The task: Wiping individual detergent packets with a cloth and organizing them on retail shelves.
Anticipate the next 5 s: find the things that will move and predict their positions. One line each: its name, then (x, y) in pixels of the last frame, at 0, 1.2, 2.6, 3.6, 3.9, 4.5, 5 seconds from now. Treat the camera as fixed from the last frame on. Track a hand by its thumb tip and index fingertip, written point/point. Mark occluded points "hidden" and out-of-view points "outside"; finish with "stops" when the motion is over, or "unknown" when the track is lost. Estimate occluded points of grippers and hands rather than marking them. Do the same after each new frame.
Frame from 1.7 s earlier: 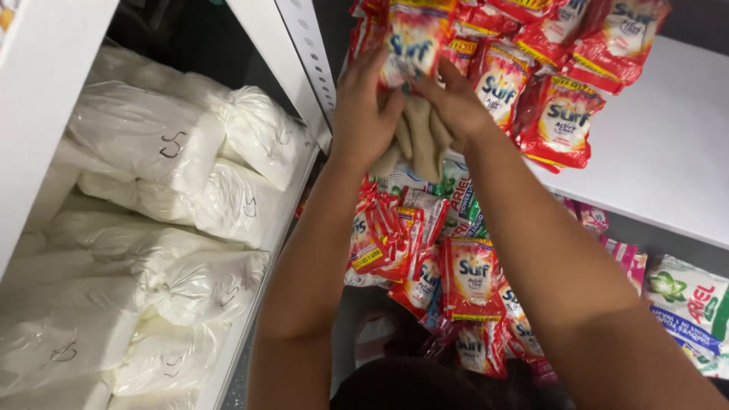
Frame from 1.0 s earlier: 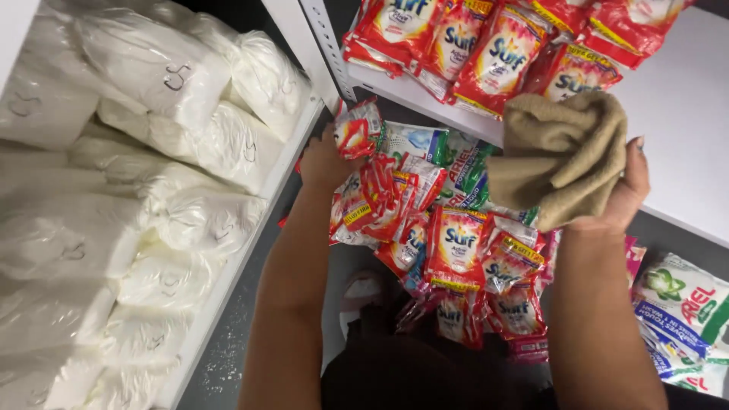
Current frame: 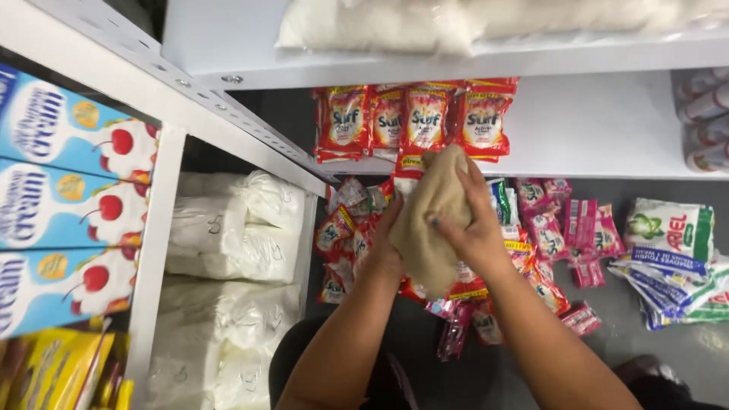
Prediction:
beige cloth: (433, 222) (396, 230) (381, 233) (432, 154) (484, 144) (508, 183) (470, 180)
red Surf packet bundle: (410, 173) (386, 154) (394, 106) stops
red Surf packet bundle: hidden hidden hidden (429, 190) (447, 172) (446, 148) (464, 112)
left hand: (402, 193)/(437, 196) (362, 143)/(386, 141) (338, 153)/(341, 146) (416, 160)/(431, 167) (416, 150)/(450, 160) (434, 157)/(430, 151) (445, 142)/(436, 128)
right hand: (435, 217)/(455, 169) (395, 191)/(408, 162) (353, 243)/(363, 216) (436, 180)/(426, 154) (485, 161)/(481, 134) (538, 170)/(526, 177) (485, 159)/(488, 141)

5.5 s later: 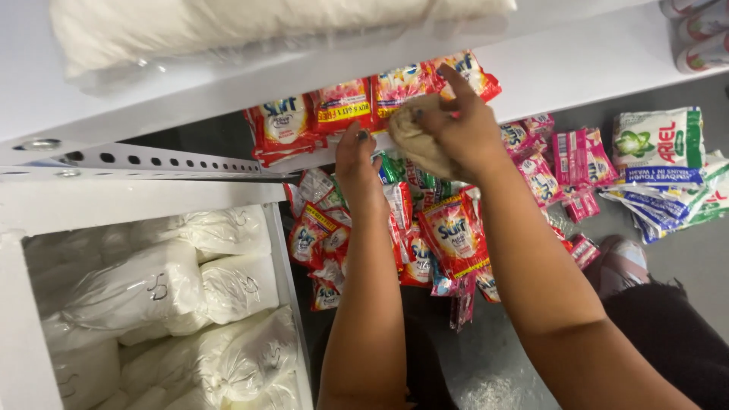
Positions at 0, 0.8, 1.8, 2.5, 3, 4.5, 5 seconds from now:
beige cloth: (419, 134) (498, 178) (510, 158) (526, 179) (503, 247) (574, 186) (531, 174)
red Surf packet bundle: (456, 233) (470, 200) (475, 187) (479, 187) (512, 153) (487, 73) (487, 73)
red Surf packet bundle: hidden hidden hidden hidden hidden (525, 208) (442, 164)
left hand: (366, 140)/(356, 124) (447, 177)/(431, 192) (435, 159)/(449, 165) (451, 159)/(477, 149) (503, 164)/(461, 118) (492, 192)/(475, 173) (425, 161)/(437, 138)
right hand: (427, 117)/(447, 67) (478, 220)/(496, 173) (508, 171)/(509, 151) (524, 194)/(526, 188) (522, 209)/(541, 156) (531, 215)/(573, 160) (495, 213)/(515, 176)

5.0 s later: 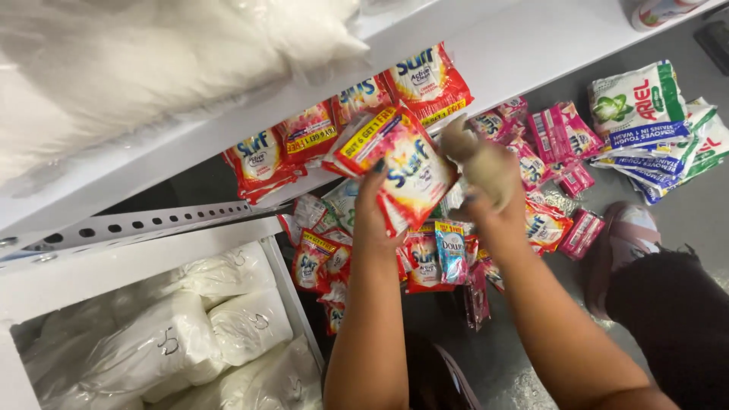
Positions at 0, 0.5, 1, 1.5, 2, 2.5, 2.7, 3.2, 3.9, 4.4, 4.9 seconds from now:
beige cloth: (478, 162) (470, 166) (416, 202) (367, 79) (392, 143) (415, 199) (426, 199) (402, 210) (374, 174) (423, 108) (547, 102)
red Surf packet bundle: (396, 165) (400, 165) (352, 166) hidden hidden hidden hidden hidden hidden hidden hidden
red Surf packet bundle: (373, 228) (373, 228) (373, 228) (373, 228) (373, 228) (361, 237) (377, 229) (363, 210) (385, 239) (413, 184) (386, 126)
left hand: (378, 165)/(391, 141) (367, 154)/(374, 136) (333, 178)/(327, 151) (290, 213)/(282, 189) (307, 220)/(298, 200) (380, 262)/(335, 229) (381, 250)/(350, 226) (381, 211)/(325, 219) (377, 236)/(376, 210) (406, 198)/(380, 162) (361, 141)/(370, 116)
right hand: (452, 204)/(465, 166) (476, 156)/(486, 131) (405, 192)/(394, 157) (360, 14)/(362, 9) (379, 58)/(388, 68) (404, 189)/(430, 169) (427, 193)/(436, 185) (411, 192)/(404, 200) (380, 196)/(374, 163) (434, 169)/(417, 141) (647, 77)/(577, 65)

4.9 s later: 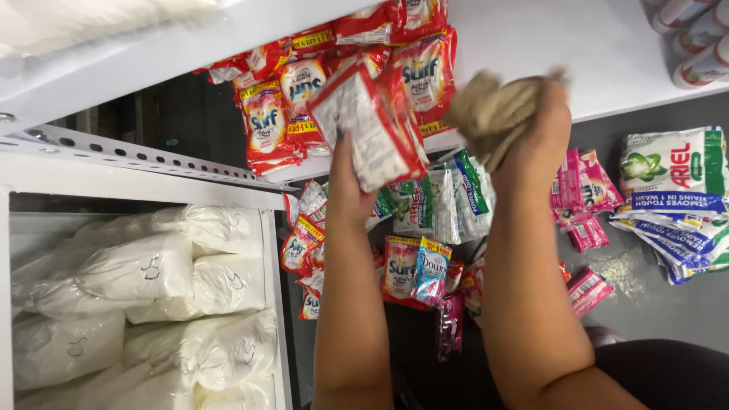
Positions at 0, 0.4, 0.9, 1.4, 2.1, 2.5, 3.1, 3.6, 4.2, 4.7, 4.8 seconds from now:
beige cloth: (496, 112) (471, 131) (514, 117) (485, 139) (352, 145) (386, 112) (419, 98) (384, 153) (389, 167) (392, 160) (398, 153)
red Surf packet bundle: (367, 125) (386, 76) stops
red Surf packet bundle: (401, 271) (401, 271) (401, 271) (413, 269) (369, 233) (371, 218) (352, 149) (309, 79) (310, 85) (311, 91) (311, 91)
red Surf packet bundle: (364, 287) (364, 287) (364, 287) (364, 287) (364, 287) (364, 287) (364, 287) (364, 287) (364, 287) (338, 263) (318, 256)
left hand: (344, 137)/(362, 118) (386, 97)/(354, 76) (399, 228)/(391, 246) (422, 254)/(406, 240) (306, 179)/(340, 145) (358, 187)/(357, 159) (342, 159)/(346, 135) (335, 109)/(292, 90) (383, 254)/(367, 236) (361, 260)/(345, 222) (340, 244)/(338, 213)
right hand: (581, 93)/(528, 80) (515, 94)/(494, 99) (578, 104)/(530, 79) (552, 118)/(502, 85) (354, 187)/(364, 145) (416, 173)/(397, 142) (416, 135)/(403, 114) (381, 157)/(381, 136) (401, 152)/(393, 132) (393, 160)/(396, 135) (396, 165)/(404, 133)

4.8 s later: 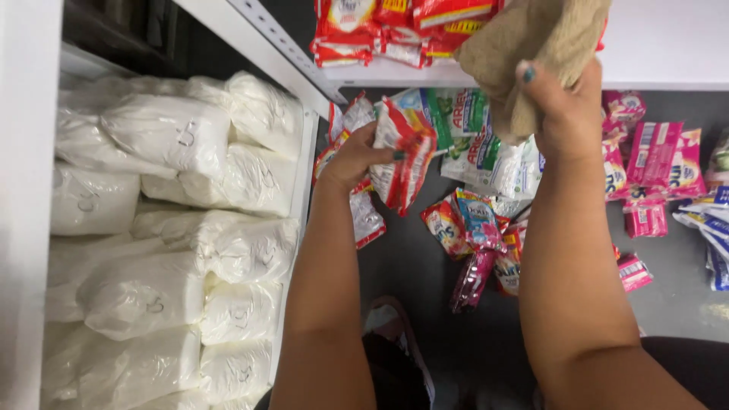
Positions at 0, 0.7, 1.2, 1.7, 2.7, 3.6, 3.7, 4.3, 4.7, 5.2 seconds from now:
beige cloth: (530, 57) (524, 48) (549, 56) (533, 68) (457, 97) (420, 115) (463, 83) outside (580, 9) (563, 46)
red Surf packet bundle: (402, 154) (470, 91) (489, 71) outside hidden outside stops
red Surf packet bundle: (366, 219) hidden hidden hidden (367, 217) (422, 176) (448, 158) (536, 69) outside outside
left hand: (400, 160)/(403, 127) (384, 41)/(443, 22) (478, 74)/(452, 42) outside (370, 217)/(348, 207) (397, 119)/(423, 119) (434, 107)/(450, 108) (456, 64)/(475, 35) outside outside
right hand: (528, 68)/(542, 33) (522, 70)/(481, 50) (544, 53)/(553, 25) (544, 62)/(546, 23) (507, 83)/(461, 62) (421, 149)/(432, 111) (465, 106)/(474, 76) (596, 33)/(566, 12) (561, 77)/outside outside

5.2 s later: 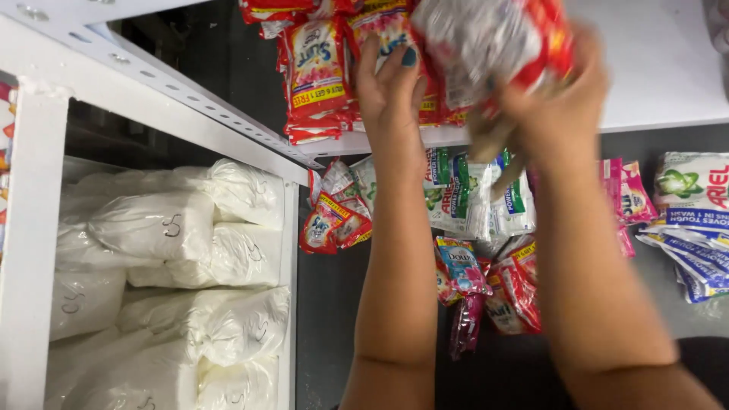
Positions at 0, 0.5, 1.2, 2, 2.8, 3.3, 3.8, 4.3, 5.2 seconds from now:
beige cloth: (496, 139) (448, 176) (402, 212) (406, 277) (414, 288) (421, 291) (423, 290) (433, 290) (434, 276)
red Surf packet bundle: (328, 224) (328, 224) (345, 218) (359, 226) (367, 248) (372, 258) (381, 255) (391, 252) (387, 223)
left hand: (403, 68)/(370, 40) (356, 77)/(349, 58) (357, 248)/(321, 200) (341, 234)/(332, 208) (358, 232)/(361, 238) (373, 220)/(373, 241) (371, 257)/(365, 252) (384, 244)/(390, 242) (366, 194)/(361, 179)

